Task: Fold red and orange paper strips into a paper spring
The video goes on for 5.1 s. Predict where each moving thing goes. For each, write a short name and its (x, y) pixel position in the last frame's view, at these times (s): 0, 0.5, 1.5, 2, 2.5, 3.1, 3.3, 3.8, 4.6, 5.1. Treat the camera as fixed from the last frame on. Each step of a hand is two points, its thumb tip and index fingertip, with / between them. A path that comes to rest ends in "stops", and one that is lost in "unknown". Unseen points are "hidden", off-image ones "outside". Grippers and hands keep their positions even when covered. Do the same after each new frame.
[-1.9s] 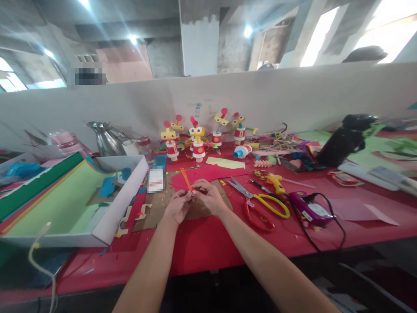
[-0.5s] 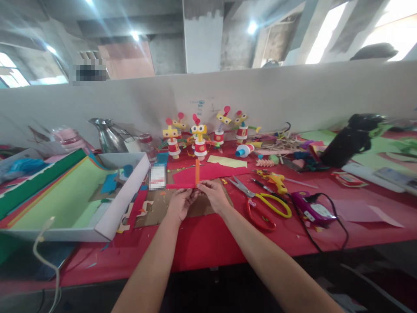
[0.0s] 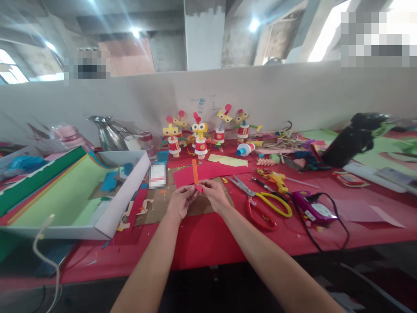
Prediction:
right hand: (197, 185)/(196, 185) (196, 187)/(194, 186) (195, 187)/(195, 188) (196, 187)/(196, 188) (197, 187)/(196, 188) (196, 187)/(198, 186) (192, 192)/(192, 183) (192, 190)/(191, 184) (202, 179)/(205, 188) (199, 184)/(198, 178)

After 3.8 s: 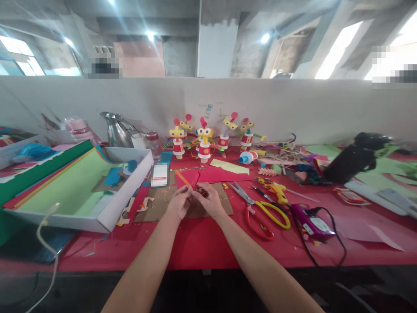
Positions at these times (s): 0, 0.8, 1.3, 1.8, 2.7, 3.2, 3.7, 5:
left hand: (194, 188)/(189, 188) (200, 190)/(197, 192) (195, 185)/(192, 185) (195, 187)/(191, 185) (195, 185)/(193, 185) (196, 188)/(195, 186) (198, 189)/(198, 188) (196, 189)/(192, 186)
right hand: (193, 192)/(193, 186) (204, 182)/(206, 191) (201, 187)/(200, 181) (195, 189)/(195, 187) (198, 186)/(195, 185) (198, 187)/(198, 188) (199, 187)/(200, 188) (198, 189)/(197, 185)

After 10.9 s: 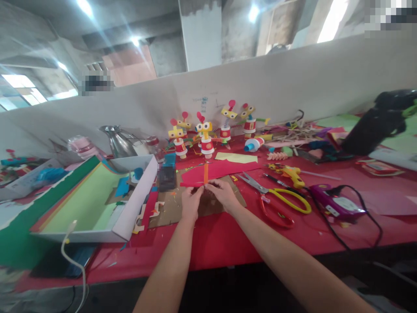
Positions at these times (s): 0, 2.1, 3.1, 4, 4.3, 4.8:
left hand: (205, 186)/(204, 186) (217, 192)/(220, 189) (204, 184)/(205, 185) (208, 186)/(209, 185) stops

